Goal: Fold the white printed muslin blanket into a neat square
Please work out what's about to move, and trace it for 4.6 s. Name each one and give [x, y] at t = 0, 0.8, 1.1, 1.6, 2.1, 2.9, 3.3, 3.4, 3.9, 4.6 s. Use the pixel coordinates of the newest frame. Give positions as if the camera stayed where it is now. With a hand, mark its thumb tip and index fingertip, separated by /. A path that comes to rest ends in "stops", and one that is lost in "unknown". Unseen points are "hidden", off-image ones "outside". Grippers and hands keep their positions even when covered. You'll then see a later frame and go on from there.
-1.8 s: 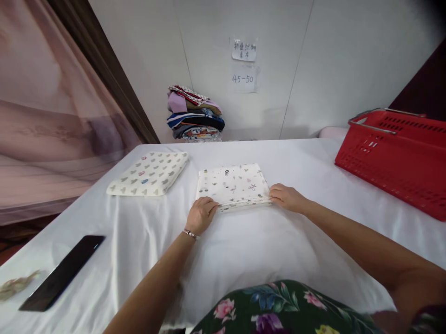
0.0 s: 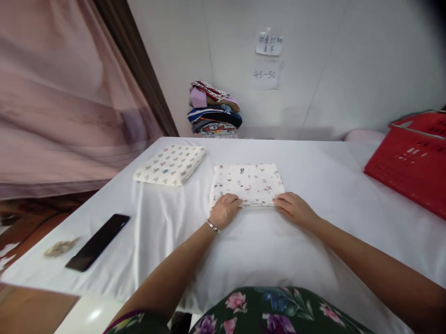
left hand: [240, 207]/[243, 204] [217, 209]/[227, 201] [217, 207]/[226, 201] [215, 206]/[223, 204] [216, 211]/[224, 204] [247, 218]/[249, 206] [242, 213]/[243, 212] [244, 210]/[243, 211] [236, 195]/[227, 184] unknown
right hand: [281, 207]/[273, 203] [283, 205]/[272, 203] [282, 204]/[273, 203] [282, 211]/[273, 208] [281, 214]/[272, 211] [268, 204]/[262, 199] [248, 201]/[245, 191] [248, 202]/[245, 192] [246, 199]/[243, 190] [262, 185]/[263, 177]

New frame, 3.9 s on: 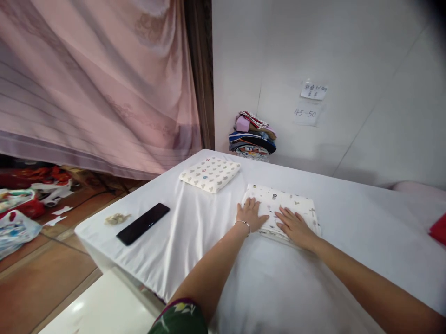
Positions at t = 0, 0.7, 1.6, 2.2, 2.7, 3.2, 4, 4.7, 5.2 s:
right hand: [278, 223]/[274, 213] [295, 214]/[296, 206] [308, 229]/[305, 223] [319, 235]/[318, 226] [320, 237]/[322, 228] [319, 234]/[319, 228] [321, 235]/[320, 228] [327, 233]/[334, 225] [331, 239]/[322, 232]

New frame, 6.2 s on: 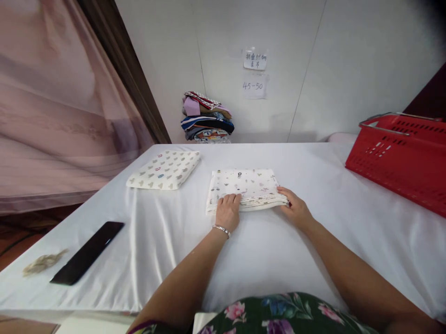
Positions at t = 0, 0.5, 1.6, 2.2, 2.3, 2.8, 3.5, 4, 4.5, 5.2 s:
white printed muslin blanket: [245, 189] [256, 183] [261, 223] [260, 224] [260, 224] [260, 224] [257, 223] [257, 223] [260, 223] [259, 220]
left hand: [234, 209]/[241, 196] [227, 196]/[230, 184] [230, 190]/[230, 196] [229, 190]/[230, 196] [229, 190]/[230, 196] [229, 190]/[230, 196] [228, 190]/[228, 198] [228, 190]/[227, 198] [230, 186]/[232, 188] [232, 185]/[234, 184]
right hand: [283, 205]/[277, 191] [292, 185]/[291, 174] [270, 175]/[270, 174] [269, 177]/[268, 176] [268, 177]/[269, 176] [268, 175]/[269, 176] [260, 193]/[258, 180] [259, 190]/[256, 179] [260, 189]/[252, 183] [268, 187]/[260, 182]

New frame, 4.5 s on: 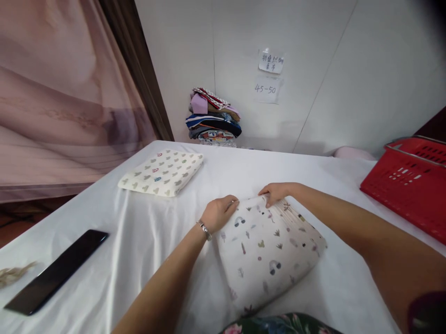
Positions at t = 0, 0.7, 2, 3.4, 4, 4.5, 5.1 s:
white printed muslin blanket: [266, 250] [267, 249] [248, 205] [249, 204] [248, 204] [249, 205] [251, 208]
left hand: [236, 204]/[237, 205] [240, 206]/[241, 202] [222, 231]/[228, 223] [244, 221]/[245, 223] [246, 225]/[246, 226] [246, 227]/[246, 227] [209, 230]/[212, 226]
right hand: [268, 208]/[258, 197] [279, 209]/[268, 199] [289, 226]/[273, 220] [261, 220]/[257, 225] [260, 223]/[255, 225] [259, 226]/[253, 227] [258, 227]/[251, 226]

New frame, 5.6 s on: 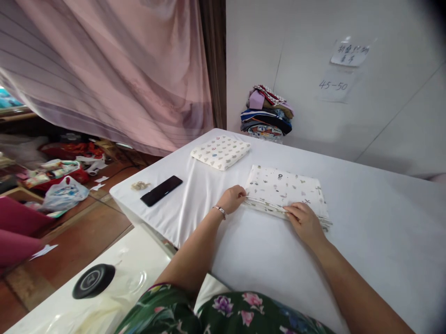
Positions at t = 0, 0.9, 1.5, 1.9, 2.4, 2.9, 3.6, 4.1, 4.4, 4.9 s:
left hand: [245, 198]/[245, 198] [243, 198]/[244, 197] [246, 199]/[246, 197] [243, 198]/[244, 198] [252, 199]/[256, 198] [250, 197]/[255, 199] [251, 200]/[254, 199] [251, 201]/[255, 201] [274, 209]/[280, 208] [272, 206]/[277, 206]
right hand: [289, 213]/[283, 210] [289, 213]/[283, 211] [289, 213]/[283, 211] [289, 213]/[283, 211] [287, 213]/[283, 210] [289, 211]/[284, 212] [288, 212]/[284, 213] [288, 211]/[284, 213] [287, 211]/[282, 212] [335, 216]/[329, 214]

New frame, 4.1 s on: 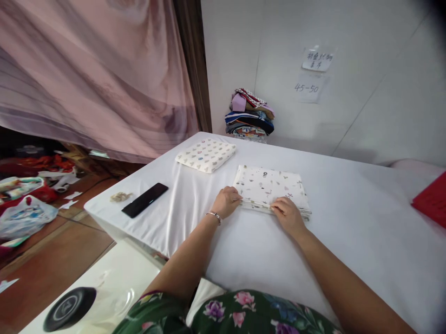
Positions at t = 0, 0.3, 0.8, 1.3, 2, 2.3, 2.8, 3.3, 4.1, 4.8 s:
left hand: [239, 201]/[243, 201] [261, 206]/[266, 204] [259, 203]/[263, 203] stops
right hand: [273, 207]/[270, 209] [272, 207]/[268, 208] [314, 205]/[309, 205] [308, 208]/[300, 211] [313, 212]/[303, 210] [313, 213]/[304, 213] [313, 213]/[310, 217] [311, 211]/[307, 214] [312, 215]/[309, 215] [309, 215]/[304, 213]

